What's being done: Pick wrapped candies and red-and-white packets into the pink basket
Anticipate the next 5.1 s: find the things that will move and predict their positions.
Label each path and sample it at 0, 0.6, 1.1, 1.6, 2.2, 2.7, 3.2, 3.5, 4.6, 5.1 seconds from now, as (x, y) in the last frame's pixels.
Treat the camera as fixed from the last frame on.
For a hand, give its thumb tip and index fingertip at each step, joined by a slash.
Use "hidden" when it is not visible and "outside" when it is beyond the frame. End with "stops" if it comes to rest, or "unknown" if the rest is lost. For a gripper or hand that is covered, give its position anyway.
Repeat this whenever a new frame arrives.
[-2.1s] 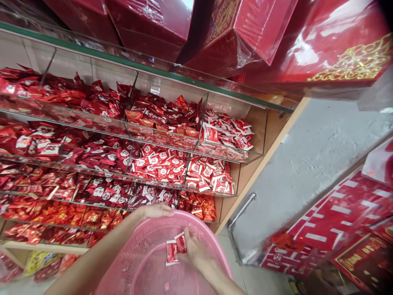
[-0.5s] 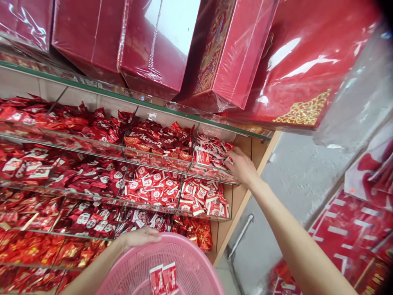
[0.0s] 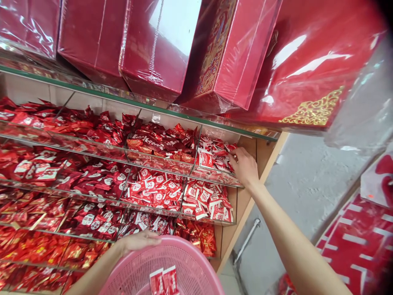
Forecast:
pink plastic basket: (162, 272) (165, 271) (163, 286) outside (155, 283) (160, 275) (165, 267) (165, 269) (162, 281) (161, 287)
red-and-white candy packet: (171, 281) (175, 279) (176, 280) (174, 289) (172, 287) (173, 279) (173, 272) (174, 273) hidden hidden
red-and-white candy packet: (231, 153) (225, 167) (202, 213) (168, 280) (164, 294) (167, 288) (170, 282) (170, 284) outside outside
red-and-white candy packet: (206, 159) (206, 159) (206, 159) (206, 159) (206, 159) (206, 159) (207, 156) (208, 155) (168, 278) (167, 281)
right hand: (230, 155)/(229, 155) (235, 171)/(236, 173) (203, 202)/(203, 204) (163, 273)/(164, 271) (169, 266)/(165, 265) (196, 211)/(196, 219) (203, 159)/(215, 154) (209, 163)/(214, 152) (173, 284)/(168, 272) (172, 285)/(170, 272)

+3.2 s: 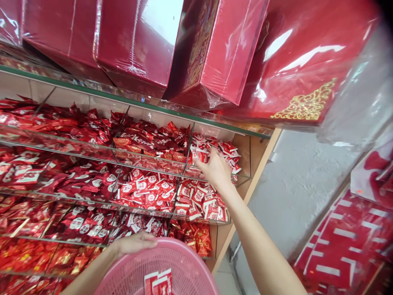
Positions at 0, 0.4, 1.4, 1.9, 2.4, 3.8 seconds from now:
pink plastic basket: (157, 272) (156, 274) (153, 287) (151, 293) (156, 278) (157, 275)
red-and-white candy packet: (161, 287) (161, 289) outside outside outside hidden
red-and-white candy packet: (199, 155) (200, 154) (159, 283) (159, 286) (164, 285) (163, 292)
right hand: (195, 159)/(208, 152) (201, 162)/(206, 151) (164, 290)/(160, 277) (164, 290)/(162, 276) (219, 188)/(215, 181) (239, 147)/(239, 149)

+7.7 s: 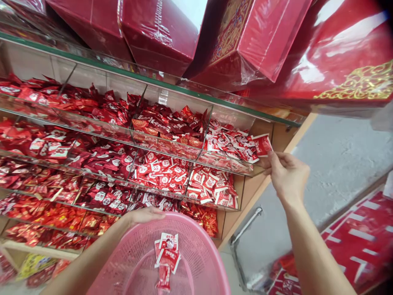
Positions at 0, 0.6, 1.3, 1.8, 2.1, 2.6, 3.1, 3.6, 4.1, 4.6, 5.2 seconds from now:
pink plastic basket: (160, 261) (159, 263) (158, 264) (158, 261) (157, 256) (169, 243) (167, 243) (163, 248) (163, 251) (163, 255) (161, 272)
red-and-white candy packet: (164, 277) (165, 271) (165, 271) (163, 269) (164, 270) (170, 264) (168, 266) (165, 270) (165, 273) (166, 276) (167, 281)
red-and-white candy packet: (168, 260) (169, 255) (169, 254) (167, 253) (168, 253) (173, 253) (171, 256) (169, 258) (169, 259) (169, 260) (174, 262)
red-and-white candy packet: (262, 145) (185, 218) (182, 237) (185, 248) (182, 245) (189, 243) (187, 245) (185, 246) (185, 248) (186, 247) (189, 253)
red-and-white candy packet: hidden hidden hidden hidden hidden hidden hidden (248, 142) (251, 137) (247, 149) (169, 242)
right hand: (270, 153)/(266, 155) (192, 235)/(188, 226) (188, 225)/(179, 228) (187, 238)/(180, 243) (187, 233)/(178, 234) (212, 207)/(206, 207) (249, 148)/(246, 148) (252, 142)/(249, 141) (263, 136)/(261, 138) (256, 156)/(258, 158) (176, 232)/(177, 231)

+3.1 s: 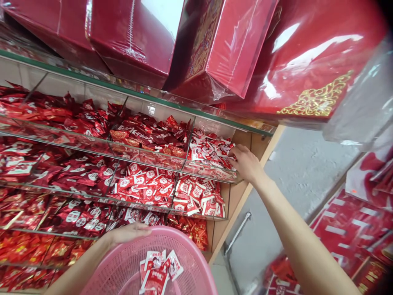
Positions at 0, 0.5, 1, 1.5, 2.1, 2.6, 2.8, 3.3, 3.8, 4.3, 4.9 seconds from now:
pink plastic basket: (150, 266) (146, 274) (146, 278) (145, 282) outside (145, 285) (150, 272) (151, 267) (149, 265) (152, 262) (152, 268)
red-and-white candy packet: (155, 282) (152, 286) (152, 287) (152, 288) (157, 289) (155, 294) (155, 290) (155, 287) hidden hidden (154, 284)
red-and-white candy packet: (155, 261) (152, 264) (152, 265) (152, 265) (153, 267) (154, 269) (155, 269) (154, 268) (151, 267) (154, 265) (154, 262)
red-and-white candy packet: (173, 265) (170, 268) (171, 270) (172, 269) (174, 276) (174, 275) (174, 275) (174, 274) (171, 271) (174, 269) (173, 267)
red-and-white candy packet: hidden (230, 152) (232, 147) (228, 159) (151, 266) (132, 294) (129, 291) (129, 286) (126, 284) (130, 279) (131, 284)
left hand: (151, 234)/(156, 237) (147, 236)/(153, 239) (148, 237)/(152, 240) (148, 238)/(154, 240) (151, 238)/(154, 243) (151, 239)/(154, 245) (153, 239)/(157, 243) (151, 238)/(155, 243) (148, 239)/(153, 242) (151, 238)/(156, 241) (150, 235)/(156, 239)
right hand: (231, 157)/(229, 157) (233, 151)/(231, 150) (242, 145)/(241, 147) (237, 166)/(239, 167) (160, 253)/(161, 252) (145, 265)/(144, 260) (161, 235)/(160, 236) (233, 153)/(228, 150) (226, 150)/(225, 151) (232, 145)/(230, 146) (236, 148)/(234, 152)

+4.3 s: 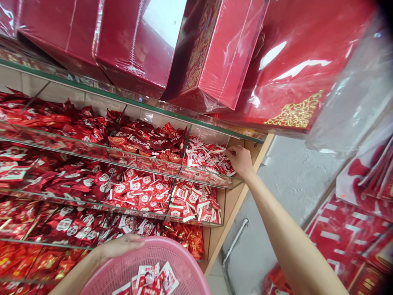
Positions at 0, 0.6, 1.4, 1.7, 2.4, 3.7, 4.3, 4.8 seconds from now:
pink plastic basket: (146, 271) (146, 279) outside outside (142, 286) (146, 270) (146, 274) (144, 280)
red-and-white candy packet: (122, 291) outside outside outside outside (123, 287) (126, 293) outside
red-and-white candy packet: (219, 151) (219, 153) (149, 272) (133, 285) (135, 282) stops
red-and-white candy packet: hidden hidden hidden hidden hidden hidden (230, 154) (209, 186)
right hand: (227, 151)/(225, 153) (229, 155)/(228, 158) (156, 262)/(160, 266) (141, 270)/(145, 273) (151, 260)/(152, 264) (229, 153)/(227, 151) (236, 149)/(234, 149) unknown

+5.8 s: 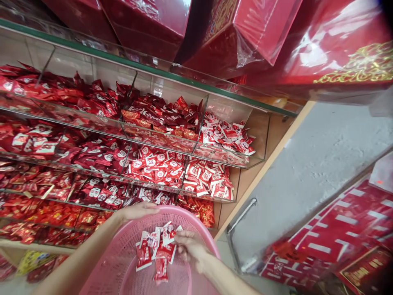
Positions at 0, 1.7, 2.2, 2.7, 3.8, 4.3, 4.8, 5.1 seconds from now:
pink plastic basket: hidden (188, 249) (195, 283) outside outside outside outside outside
red-and-white candy packet: hidden (188, 272) hidden hidden hidden outside outside outside
red-and-white candy packet: hidden (210, 252) outside outside outside outside outside outside
red-and-white candy packet: hidden (172, 259) outside outside outside outside outside outside
red-and-white candy packet: hidden (176, 245) (181, 285) outside outside outside outside outside
red-and-white candy packet: (168, 234) (195, 253) outside outside outside outside outside outside
red-and-white candy packet: hidden hidden hidden hidden hidden (248, 136) (288, 153) outside
right hand: (174, 238)/(176, 237) (272, 148)/(267, 152) (324, 181)/(310, 182) (338, 195)/(320, 195) (247, 145)/(245, 136) (255, 145)/(248, 140) (305, 160)/(288, 155) (226, 277)/(224, 269)

